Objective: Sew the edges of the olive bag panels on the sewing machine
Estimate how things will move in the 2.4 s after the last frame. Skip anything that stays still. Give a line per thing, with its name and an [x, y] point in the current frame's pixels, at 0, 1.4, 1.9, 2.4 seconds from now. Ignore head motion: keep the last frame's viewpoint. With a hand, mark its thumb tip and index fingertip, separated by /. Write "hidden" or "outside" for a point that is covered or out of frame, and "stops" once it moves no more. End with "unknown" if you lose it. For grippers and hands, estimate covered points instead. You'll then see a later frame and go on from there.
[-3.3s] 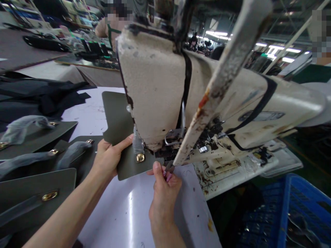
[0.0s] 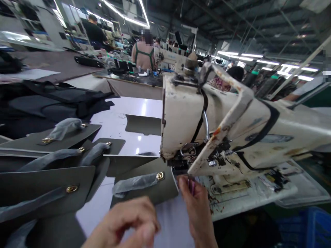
olive bag panel with wrapped handle: [144, 183] [144, 183] [141, 187] [138, 189]
olive bag panel with wrapped handle: [128, 165] [141, 124] [149, 125] [149, 125]
pink thread snips: [190, 183] [137, 193] [183, 194] [185, 186]
left hand: [147, 199]/[152, 210] [148, 122]/[156, 114] [163, 231]/[167, 235] [152, 198]/[153, 213]
right hand: [183, 176]/[180, 187] [142, 179]/[130, 179] [174, 186]/[172, 186] [176, 179]/[181, 198]

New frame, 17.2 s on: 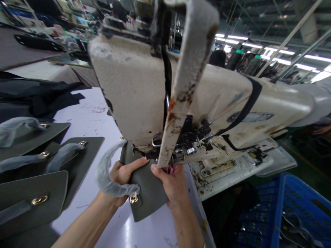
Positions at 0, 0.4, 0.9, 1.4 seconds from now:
pink thread snips: [170, 169] [170, 168] [170, 177] [182, 163]
right hand: [152, 166]/[153, 170] [152, 166]/[153, 167] [156, 174]/[156, 185] [168, 166]/[163, 164]

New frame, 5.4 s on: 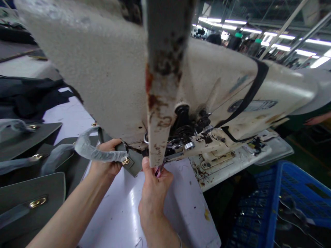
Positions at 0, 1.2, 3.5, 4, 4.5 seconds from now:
olive bag panel with wrapped handle: [116, 152] [98, 194] [99, 172] [95, 176] [123, 201]
pink thread snips: [158, 172] [170, 172] [163, 171] [157, 170] [161, 171]
left hand: [128, 134]/[129, 130] [140, 187]/[134, 159] unknown
right hand: [148, 158]/[145, 176] [157, 169]/[162, 185] [152, 157]/[143, 174] [148, 154]/[135, 171] [150, 158]/[146, 173]

